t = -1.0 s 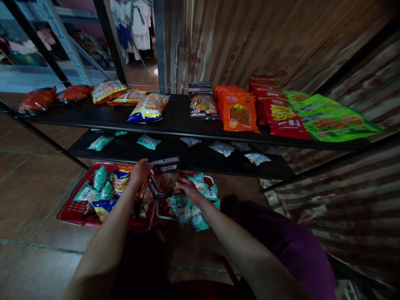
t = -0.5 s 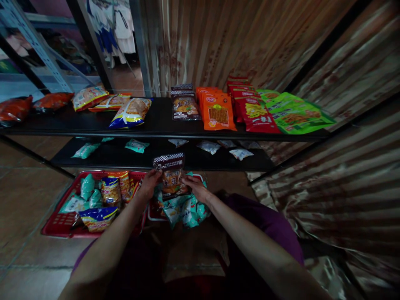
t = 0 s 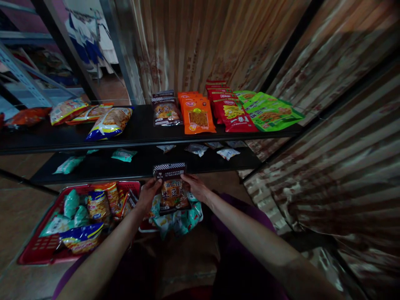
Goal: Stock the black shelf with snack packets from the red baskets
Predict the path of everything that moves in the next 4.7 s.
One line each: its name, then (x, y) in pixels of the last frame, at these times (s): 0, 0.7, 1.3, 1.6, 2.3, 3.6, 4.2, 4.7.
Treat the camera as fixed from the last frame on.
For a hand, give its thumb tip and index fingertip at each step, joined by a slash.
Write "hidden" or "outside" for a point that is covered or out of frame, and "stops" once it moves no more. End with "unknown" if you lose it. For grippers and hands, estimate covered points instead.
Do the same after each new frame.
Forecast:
brown potato chip packet with checkered top: (171, 187) (173, 180) (173, 175) (171, 167) (170, 168) (162, 151) (161, 139) (162, 138)
left hand: (163, 180)/(163, 179) (163, 173)/(163, 173) (159, 167)/(162, 169) (158, 160)/(159, 169) (155, 158)/(157, 163) (148, 148)/(151, 153) (156, 145)/(156, 140) (157, 159)/(153, 140)
right hand: (181, 176)/(180, 177) (182, 168)/(180, 168) (183, 161)/(181, 164) (182, 152)/(180, 158) (181, 149)/(180, 151) (179, 160)/(174, 156) (176, 143)/(174, 143) (176, 140)/(176, 144)

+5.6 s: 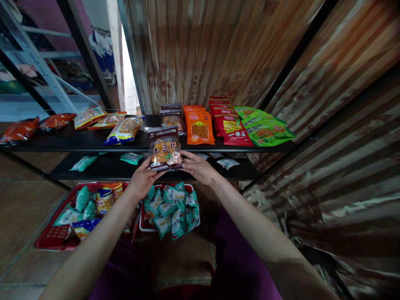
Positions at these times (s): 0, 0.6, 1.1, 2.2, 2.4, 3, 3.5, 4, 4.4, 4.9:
brown potato chip packet with checkered top: (165, 149) (168, 149) (163, 155) (164, 161) (168, 157) (163, 157) (167, 160) (165, 160) (167, 174) (170, 173)
left hand: (158, 172)/(156, 154) (161, 173)/(158, 154) (152, 153)/(142, 139) (150, 142)/(147, 141) (149, 141)/(145, 137) (143, 144)/(148, 146) (143, 148)/(149, 146) (143, 147)/(148, 147) (150, 152)/(155, 152) (155, 159)/(161, 160)
right hand: (182, 166)/(180, 152) (185, 166)/(182, 151) (183, 170)/(179, 155) (190, 165)/(190, 160) (193, 163)/(193, 157) (171, 189)/(160, 186) (169, 192)/(162, 191) (167, 198)/(160, 192) (185, 147)/(184, 144) (185, 148)/(188, 148)

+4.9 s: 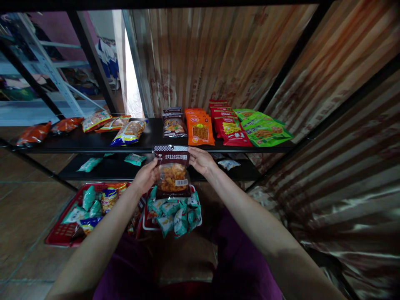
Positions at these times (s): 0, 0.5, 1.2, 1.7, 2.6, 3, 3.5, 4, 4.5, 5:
brown potato chip packet with checkered top: (172, 172) (175, 166) (170, 164) (171, 165) (168, 157) (167, 155) (169, 155) (168, 162) (170, 165) (174, 168)
left hand: (158, 159)/(164, 160) (160, 180)/(162, 174) (158, 180)/(157, 174) (158, 180)/(157, 175) (158, 174)/(159, 169) (158, 172)/(158, 166) (160, 171)/(161, 166) (159, 162)/(161, 164) (160, 164)/(158, 166) (162, 170)/(162, 170)
right hand: (185, 148)/(188, 148) (189, 145)/(192, 145) (183, 156)/(185, 153) (182, 156)/(184, 153) (183, 162)/(185, 157) (184, 170)/(186, 164) (187, 171)/(189, 164) (189, 176)/(189, 169) (193, 171)/(191, 168) (189, 163)/(190, 165)

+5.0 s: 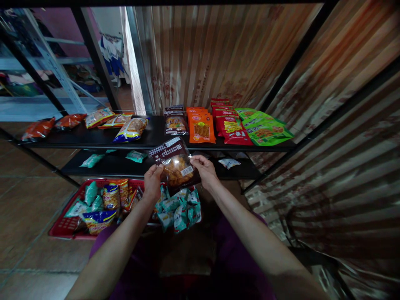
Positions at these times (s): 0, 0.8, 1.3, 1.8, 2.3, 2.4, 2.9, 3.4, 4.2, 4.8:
brown potato chip packet with checkered top: (176, 164) (168, 158) (181, 158) (178, 158) (177, 155) (177, 154) (172, 160) (171, 148) (169, 147) (176, 121)
left hand: (164, 165)/(164, 166) (165, 158)/(160, 163) (163, 159)/(161, 161) (174, 174)/(173, 171) (170, 170)/(170, 167) (171, 170)/(170, 166) (164, 177)/(163, 170) (166, 165)/(163, 159) (165, 163)/(162, 159) (169, 132)/(167, 127)
right hand: (190, 160)/(191, 161) (169, 197)/(169, 170) (198, 165)/(198, 156) (194, 165)/(193, 159) (188, 177)/(191, 160) (188, 178)/(191, 160) (187, 173)/(186, 172) (186, 159)/(189, 161) (184, 154)/(185, 158) (188, 126)/(187, 127)

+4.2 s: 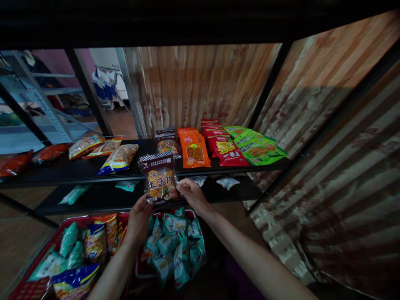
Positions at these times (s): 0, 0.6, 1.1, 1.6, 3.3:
brown potato chip packet with checkered top: (159, 178) (166, 147) (167, 149) (168, 150) (165, 152)
left hand: (155, 200)/(153, 192) (159, 158)/(157, 153) (162, 159)/(158, 153) (161, 155)/(154, 151) (160, 152)/(150, 147)
right hand: (177, 185)/(178, 189) (179, 150)/(178, 151) (179, 151)/(181, 152) (180, 152)/(183, 154) (166, 138)/(172, 139)

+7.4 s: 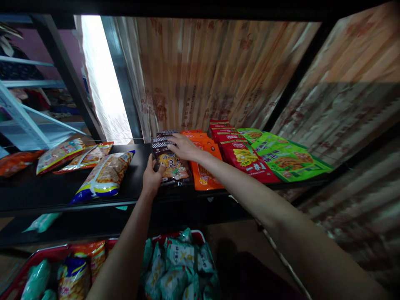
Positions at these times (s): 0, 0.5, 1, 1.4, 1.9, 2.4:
right hand: (169, 145)/(167, 142) (198, 175)/(193, 165) (222, 179)/(217, 168) (222, 172)/(219, 163) (219, 167)/(216, 160) (218, 166)/(216, 158)

